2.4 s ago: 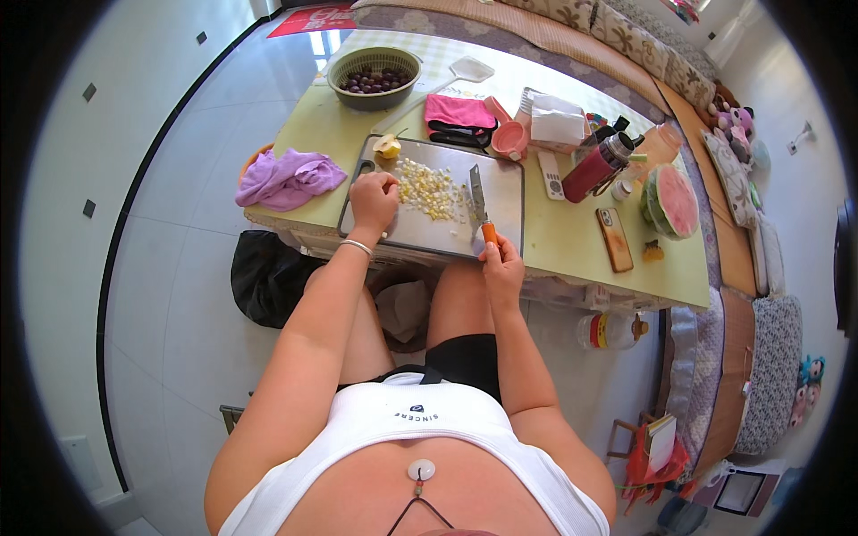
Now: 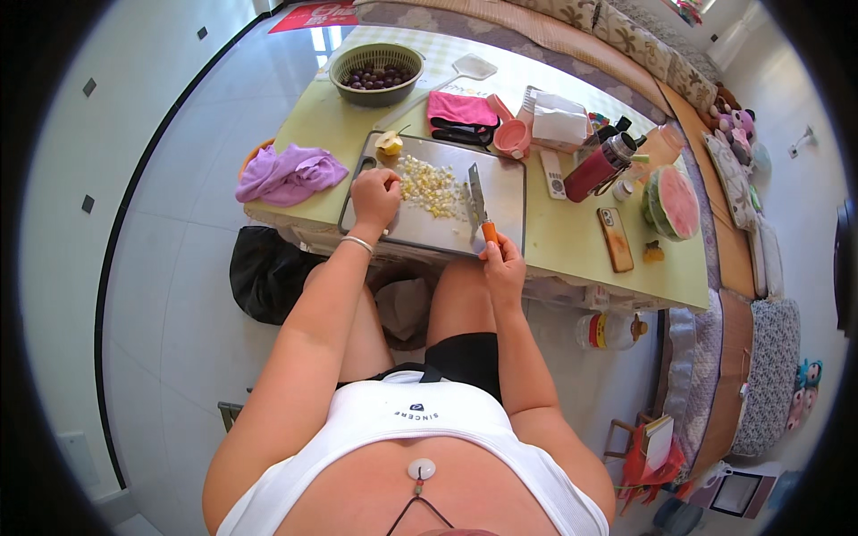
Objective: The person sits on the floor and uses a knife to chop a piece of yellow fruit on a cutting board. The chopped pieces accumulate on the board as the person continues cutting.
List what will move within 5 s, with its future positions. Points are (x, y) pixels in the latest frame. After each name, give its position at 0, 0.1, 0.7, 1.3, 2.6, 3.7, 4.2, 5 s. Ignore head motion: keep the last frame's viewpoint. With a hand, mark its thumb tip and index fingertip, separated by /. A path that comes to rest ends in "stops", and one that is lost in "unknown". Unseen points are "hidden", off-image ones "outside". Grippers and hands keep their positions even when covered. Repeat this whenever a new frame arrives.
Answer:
cleaver with orange handle: (481, 206) (481, 206) (472, 205) (451, 198) (443, 189) (460, 197) (460, 197) (445, 199)
right hand: (489, 242)/(489, 232) (489, 243)/(488, 233) (483, 240)/(481, 230) (462, 232)/(461, 222) (458, 229)/(456, 221) (474, 228)/(471, 221) (473, 232)/(471, 225) (463, 232)/(461, 225)

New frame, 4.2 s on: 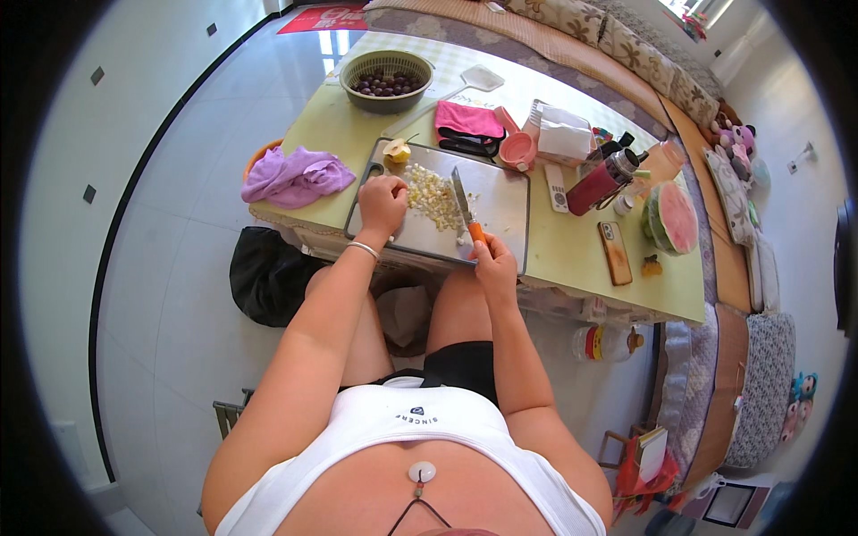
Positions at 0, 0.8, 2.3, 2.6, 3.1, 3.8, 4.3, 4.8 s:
cleaver with orange handle: (465, 208) (451, 208) (491, 198) (499, 200) (492, 206) (492, 193) (488, 192) (476, 202)
left hand: (403, 190)/(403, 191) (402, 190)/(403, 191) (402, 190)/(402, 189) (402, 190)/(402, 190) (404, 191)/(404, 190) (449, 218)/(468, 187) (449, 208)/(458, 174) (445, 214)/(453, 163)
right hand: (477, 242)/(475, 235) (467, 242)/(465, 235) (499, 228)/(504, 217) (509, 230)/(504, 221) (509, 239)/(501, 232) (509, 232)/(502, 222) (511, 233)/(501, 223) (497, 243)/(497, 217)

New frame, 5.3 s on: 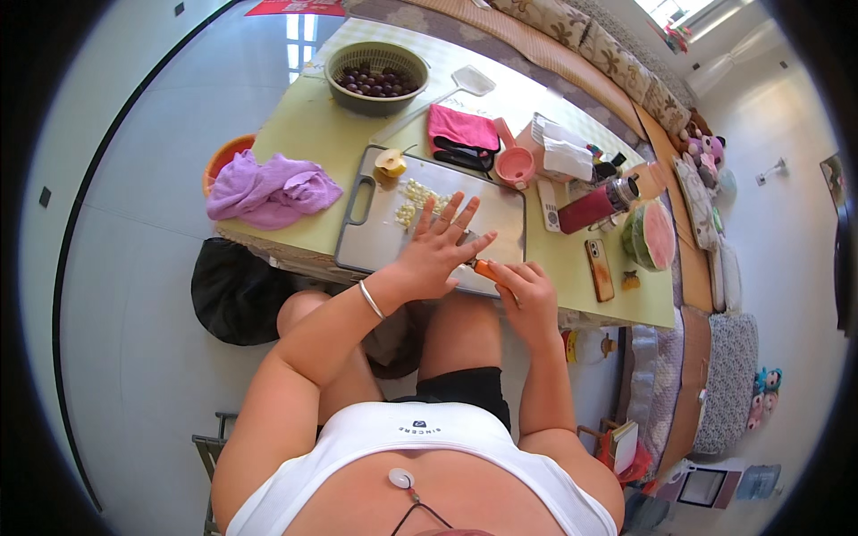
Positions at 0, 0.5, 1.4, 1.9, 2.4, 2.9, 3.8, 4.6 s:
cleaver with orange handle: (469, 260) (515, 244) (498, 240) stops
left hand: (453, 278)/(493, 233) (444, 227)/(446, 213) (434, 225)/(437, 212) (430, 217)/(431, 214) (427, 213)/(429, 209) (428, 218)/(433, 213) (446, 232)/(445, 229) (446, 232)/(440, 231)
right hand: (504, 282)/(494, 263) (530, 285)/(537, 264) (534, 269)/(535, 264) (538, 244)/(538, 241) (539, 242)/(539, 240) (497, 222)/(494, 211) (489, 147)/(487, 148) (458, 157)/(452, 156)

